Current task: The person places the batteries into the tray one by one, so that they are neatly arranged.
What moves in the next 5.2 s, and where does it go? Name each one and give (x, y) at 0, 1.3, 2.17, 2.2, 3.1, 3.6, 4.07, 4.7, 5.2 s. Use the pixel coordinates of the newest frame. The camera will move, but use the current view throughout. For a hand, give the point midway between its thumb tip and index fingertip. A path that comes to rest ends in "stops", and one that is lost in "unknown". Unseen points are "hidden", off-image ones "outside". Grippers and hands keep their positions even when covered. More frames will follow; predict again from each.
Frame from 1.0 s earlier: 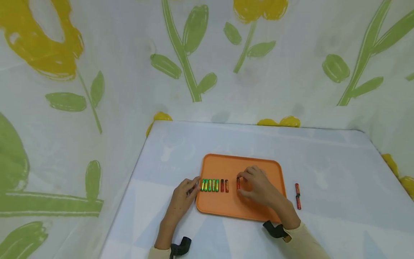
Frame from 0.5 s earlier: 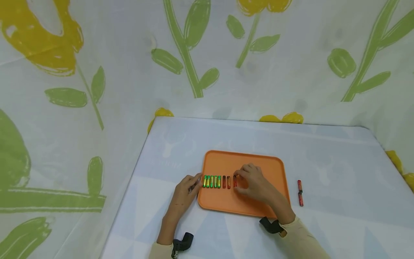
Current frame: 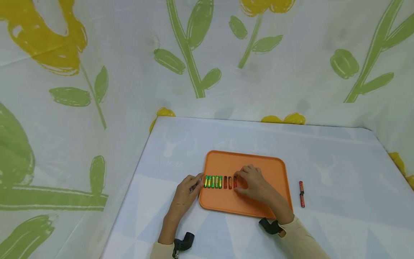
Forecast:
red battery: (302, 201) hidden (304, 198) (304, 199) (302, 198) (301, 199) (291, 192) (274, 187) (263, 185)
right hand: (233, 185) (283, 190) (304, 201) (304, 201) (302, 200) (300, 201) (291, 195) (273, 191) (262, 189)

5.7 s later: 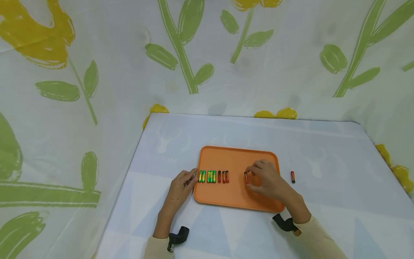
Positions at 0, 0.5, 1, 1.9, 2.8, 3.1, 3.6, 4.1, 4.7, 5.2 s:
red battery: (246, 178) (240, 178) (236, 177) (232, 177) stops
right hand: (246, 181) (239, 180) (235, 180) (230, 179) (240, 180) (245, 181) (252, 180) (260, 180) (268, 180) (276, 180)

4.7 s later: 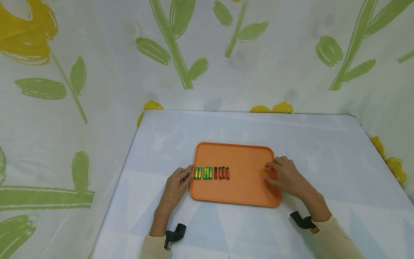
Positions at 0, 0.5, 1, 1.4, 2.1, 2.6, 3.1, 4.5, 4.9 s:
red battery: (289, 171) (289, 171) (289, 171) (289, 171) (289, 170) (290, 172) (279, 170) (250, 173) (244, 173)
right hand: (265, 176) (272, 175) (279, 174) (283, 173) (289, 173) (290, 173) (279, 173) (250, 175) (243, 175)

